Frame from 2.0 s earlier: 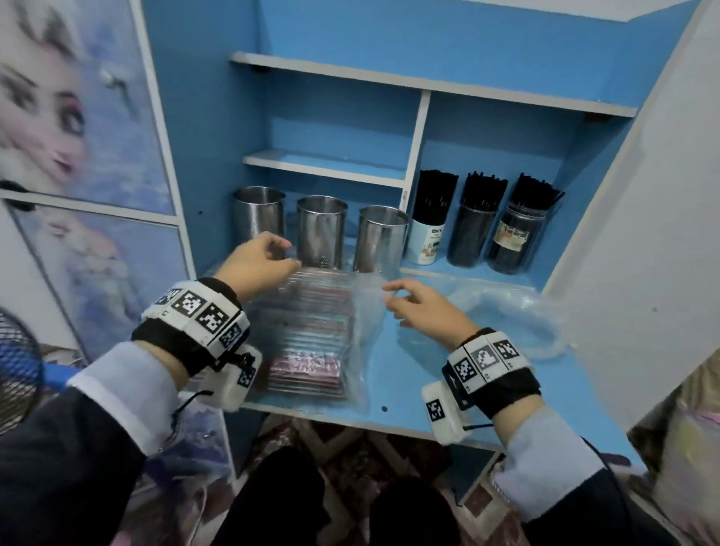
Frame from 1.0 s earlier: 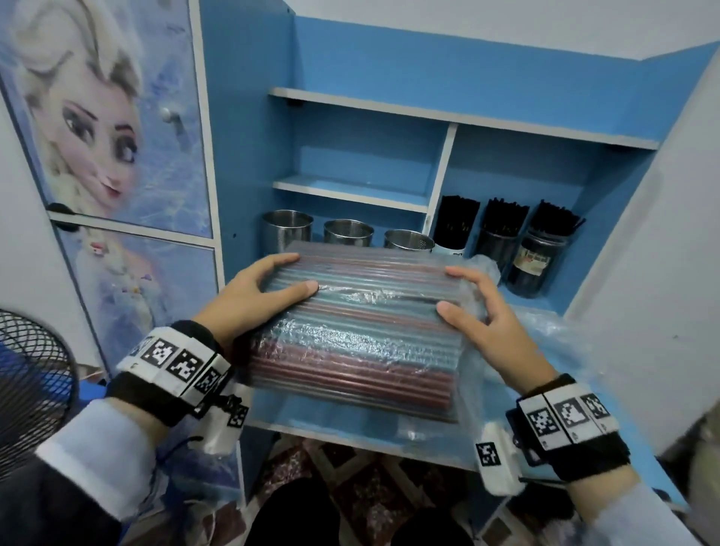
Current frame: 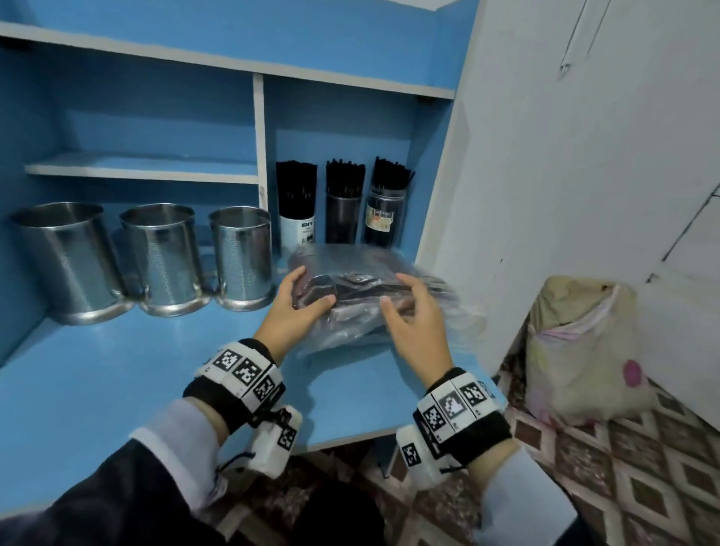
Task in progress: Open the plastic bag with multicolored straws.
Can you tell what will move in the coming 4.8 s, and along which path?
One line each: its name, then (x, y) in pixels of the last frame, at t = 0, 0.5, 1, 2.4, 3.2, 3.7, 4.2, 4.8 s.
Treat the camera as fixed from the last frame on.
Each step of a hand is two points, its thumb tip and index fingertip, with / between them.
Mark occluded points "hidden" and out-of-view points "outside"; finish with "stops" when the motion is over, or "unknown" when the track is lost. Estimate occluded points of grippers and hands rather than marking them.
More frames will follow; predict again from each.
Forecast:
clear plastic bag of multicolored straws: (358, 293) (372, 306) (373, 318) (377, 303) (367, 299) (369, 299) (366, 305) (359, 305)
left hand: (334, 298)/(308, 267) (313, 301)/(304, 275) (316, 337)/(314, 292) (368, 290)/(371, 296) (385, 306)/(375, 308) (372, 308)/(374, 319) (337, 279)/(359, 282) (296, 275)/(317, 280)
right hand: (383, 296)/(395, 273) (460, 315)/(479, 293) (470, 332)/(487, 331) (463, 282)/(478, 282) (382, 305)/(383, 314) (393, 320)/(407, 338) (410, 323)/(407, 302) (413, 308)/(426, 298)

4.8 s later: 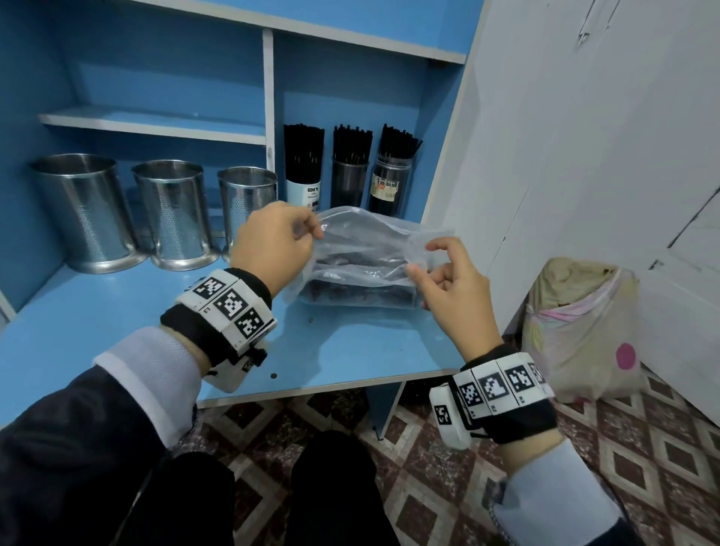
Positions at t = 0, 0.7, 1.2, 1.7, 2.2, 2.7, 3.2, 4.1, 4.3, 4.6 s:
left hand: (301, 228)/(321, 234) (273, 236)/(303, 226) (323, 291)/(296, 207) (284, 235)/(298, 219) (332, 288)/(298, 245) (300, 230)/(309, 239) (319, 231)/(305, 215) (287, 268)/(308, 252) (280, 275)/(292, 265) (284, 291)/(295, 269)
right hand: (411, 264)/(424, 254) (434, 279)/(408, 237) (459, 276)/(440, 224) (435, 275)/(410, 256) (422, 264)/(413, 243) (424, 236)/(421, 245) (402, 242)/(397, 247) (415, 261)/(403, 267) (406, 272)/(400, 270) (407, 293)/(399, 277)

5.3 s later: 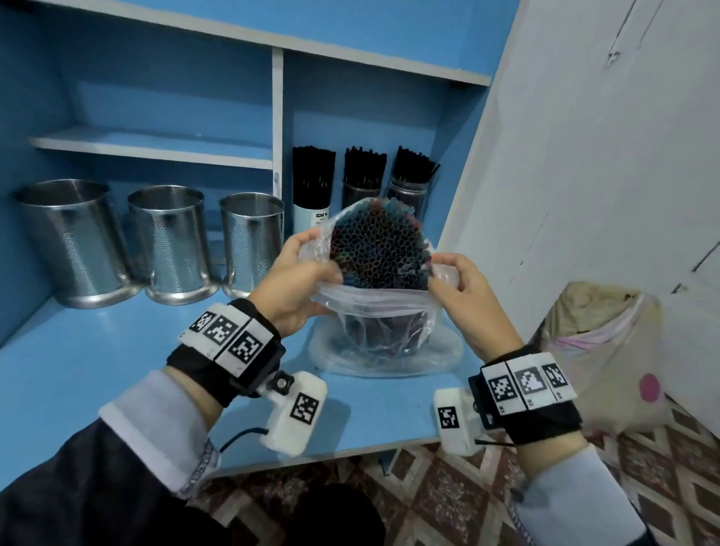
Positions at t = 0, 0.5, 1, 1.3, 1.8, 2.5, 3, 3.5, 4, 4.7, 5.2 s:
clear plastic bag of multicolored straws: (379, 270) (382, 244) (374, 245) (378, 233) (372, 230) (357, 238) (357, 239) (364, 253) (375, 296) (376, 306) (368, 316)
left hand: (339, 281)/(332, 231) (332, 259)/(312, 229) (352, 272)/(334, 257) (354, 281)/(330, 239) (367, 284)/(327, 238) (362, 291)/(292, 241) (346, 292)/(294, 237) (308, 245)/(299, 211) (311, 268)/(318, 272) (337, 260)/(343, 254) (320, 274)/(329, 282)
right hand: (426, 276)/(426, 259) (421, 269)/(432, 254) (424, 290)/(427, 253) (419, 268)/(434, 226) (425, 273)/(429, 239) (416, 235)/(415, 231) (423, 257)/(409, 246) (411, 227)/(410, 233) (419, 251)/(423, 265) (413, 260)/(404, 248) (399, 266)/(396, 274)

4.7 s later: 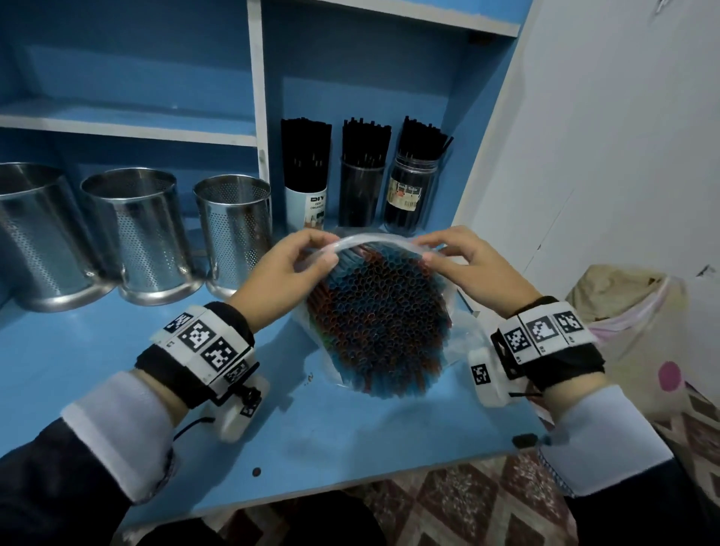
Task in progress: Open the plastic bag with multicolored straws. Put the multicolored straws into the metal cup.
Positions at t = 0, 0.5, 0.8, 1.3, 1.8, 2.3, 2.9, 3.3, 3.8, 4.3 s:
clear plastic bag of multicolored straws: (378, 310) (369, 318) (367, 319) (353, 316) (348, 311) (341, 300) (337, 309) (354, 315) stops
perforated metal cup: (235, 234) (235, 234) (235, 234) (235, 234) (240, 238) (221, 261) (151, 296) (133, 301) stops
left hand: (332, 256)/(339, 248) (313, 270)/(323, 281) (310, 265)/(315, 264) (319, 274)/(324, 261) (259, 215)/(177, 190) (238, 242)/(178, 199) (181, 274)/(56, 191) (328, 314)/(299, 243) (349, 318)/(314, 249) (346, 319)/(313, 252)
right hand: (422, 254)/(411, 239) (406, 259)/(402, 268) (408, 261)/(404, 268) (347, 260)/(353, 241) (347, 272)/(344, 249) (349, 258)/(347, 239) (329, 289)/(345, 255) (376, 292)/(372, 268) (358, 302)/(357, 272) (364, 311)/(367, 282)

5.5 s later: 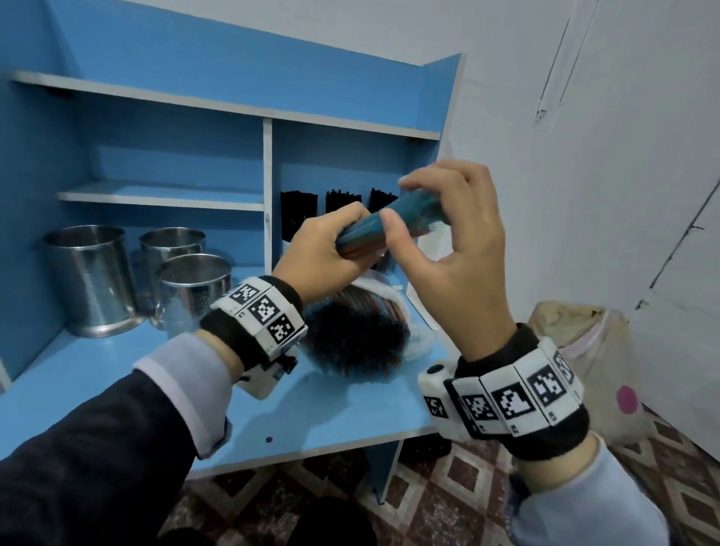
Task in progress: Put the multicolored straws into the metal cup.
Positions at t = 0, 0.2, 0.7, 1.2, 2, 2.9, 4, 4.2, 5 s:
clear plastic bag of multicolored straws: (358, 324) (358, 324) (358, 324) (358, 324) (358, 324) (331, 321) (351, 331) (356, 334) (339, 325)
perforated metal cup: (193, 298) (193, 298) (193, 298) (193, 298) (226, 311) stops
bunch of blue and red straws: (382, 223) (325, 263) (273, 318) (273, 208) (215, 253) stops
bunch of blue and red straws: hidden hidden hidden hidden hidden hidden (355, 286) (365, 288) (295, 279)
left hand: (379, 247)/(372, 239) (340, 297)/(337, 285) (303, 346)/(298, 347) (249, 297)/(197, 227) (250, 301)/(213, 266) (324, 326)/(314, 285) (374, 326)/(362, 262) (391, 315)/(391, 284) (323, 299)/(317, 286)
right hand: (395, 211)/(403, 193) (337, 225)/(336, 215) (260, 313)/(289, 256) (253, 199)/(261, 196) (229, 283)/(250, 257) (335, 310)/(330, 304) (365, 307)/(349, 300) (369, 307)/(355, 300) (284, 237)/(278, 212)

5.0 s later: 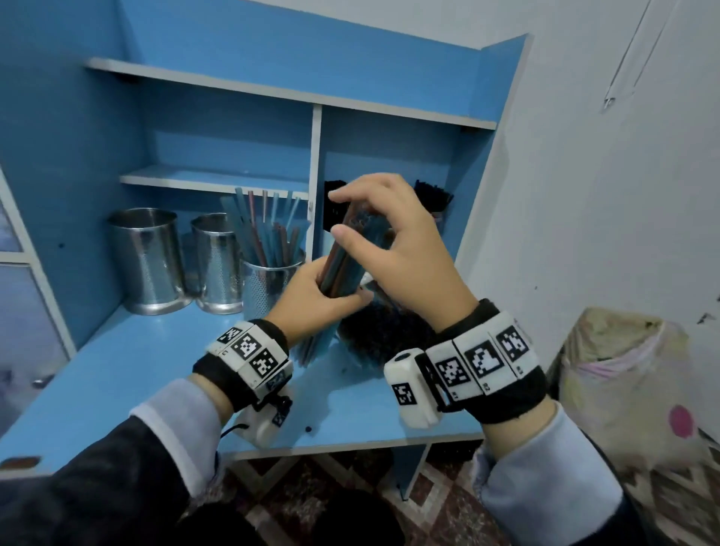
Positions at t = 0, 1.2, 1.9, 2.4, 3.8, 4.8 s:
bunch of blue and red straws: (341, 270) (348, 174) (274, 242) stops
left hand: (372, 292)/(366, 279) (298, 278)/(224, 229) (298, 284)/(260, 246) (297, 288)/(259, 247) (369, 308)/(365, 283) (365, 310)/(362, 285)
right hand: (341, 226)/(336, 200) (312, 155)/(315, 147) (251, 208)/(275, 187) (270, 209)/(270, 185) (389, 289)/(374, 281) (393, 306)/(389, 292)

